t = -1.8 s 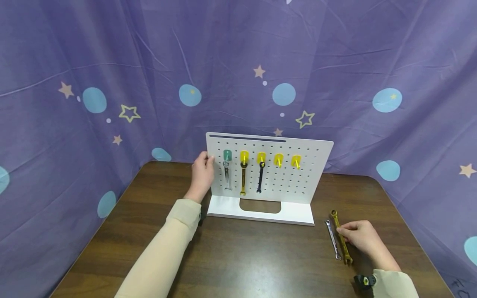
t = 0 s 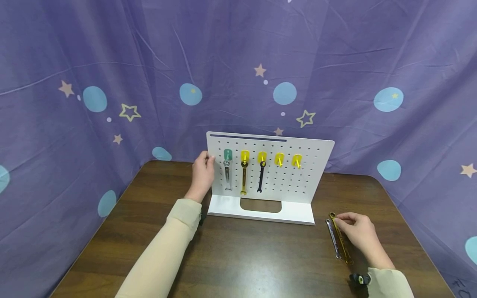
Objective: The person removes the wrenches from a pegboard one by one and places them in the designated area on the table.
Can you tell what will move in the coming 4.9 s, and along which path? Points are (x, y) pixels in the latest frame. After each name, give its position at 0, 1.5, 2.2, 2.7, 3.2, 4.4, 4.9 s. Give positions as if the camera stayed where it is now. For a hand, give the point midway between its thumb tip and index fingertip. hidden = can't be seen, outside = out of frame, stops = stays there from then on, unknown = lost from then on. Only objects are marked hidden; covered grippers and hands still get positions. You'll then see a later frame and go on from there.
right hand: (330, 219) (297, 211) (289, 208) (283, 204) (280, 203) (270, 194) (266, 190)

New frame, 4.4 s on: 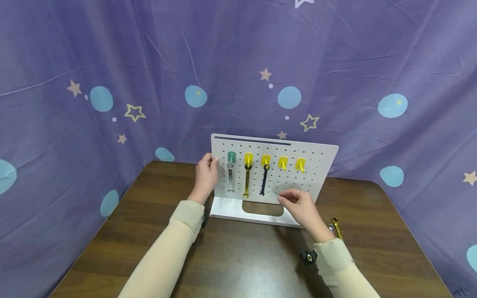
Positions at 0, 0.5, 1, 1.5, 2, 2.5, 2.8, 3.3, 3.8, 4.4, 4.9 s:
purple wrench: (265, 180) (265, 180) (265, 180) (265, 180) (264, 180) (263, 183) (264, 184) (264, 187) stops
right hand: (273, 197) (269, 192) (263, 188) (261, 185) (258, 184) (256, 186) (257, 187) stops

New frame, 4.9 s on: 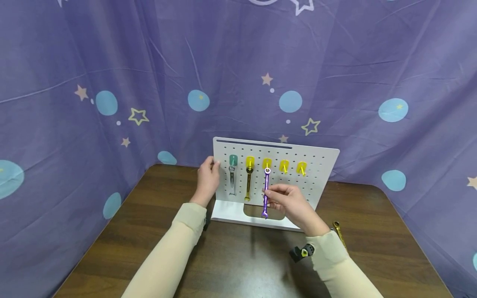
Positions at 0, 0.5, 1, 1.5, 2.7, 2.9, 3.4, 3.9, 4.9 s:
purple wrench: (266, 193) (267, 192) (267, 193) (269, 195) (274, 202) (276, 203) (278, 205) (283, 207) (289, 210)
right hand: (259, 193) (259, 191) (260, 192) (263, 194) (268, 202) (269, 203) (272, 205) (276, 206) (282, 211)

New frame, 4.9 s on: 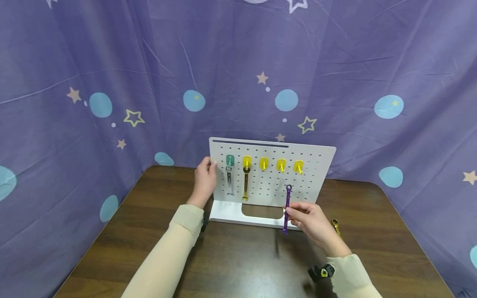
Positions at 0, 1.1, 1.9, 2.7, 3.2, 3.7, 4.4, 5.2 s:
purple wrench: (287, 209) (296, 211) (303, 213) (306, 217) (310, 219) (311, 220) (316, 222) (324, 226)
right hand: (280, 210) (289, 212) (296, 214) (299, 217) (303, 219) (304, 219) (308, 223) (316, 227)

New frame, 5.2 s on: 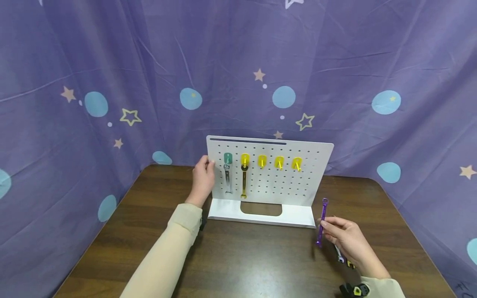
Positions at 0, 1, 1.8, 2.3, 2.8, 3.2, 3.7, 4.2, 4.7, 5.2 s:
purple wrench: (322, 223) (330, 227) (335, 231) (340, 233) (346, 236) (349, 238) (353, 239) (355, 240) stops
right hand: (314, 223) (322, 227) (328, 231) (333, 231) (338, 232) (343, 234) (346, 235) (348, 238) stops

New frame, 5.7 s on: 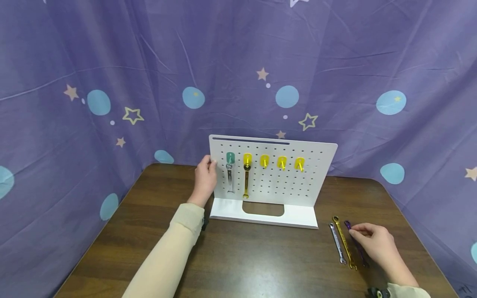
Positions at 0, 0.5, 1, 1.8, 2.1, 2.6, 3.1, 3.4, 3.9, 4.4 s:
right hand: (345, 231) (339, 222) (331, 218) (317, 214) (311, 214) (302, 212) (294, 210) (290, 209) (282, 208) (276, 206)

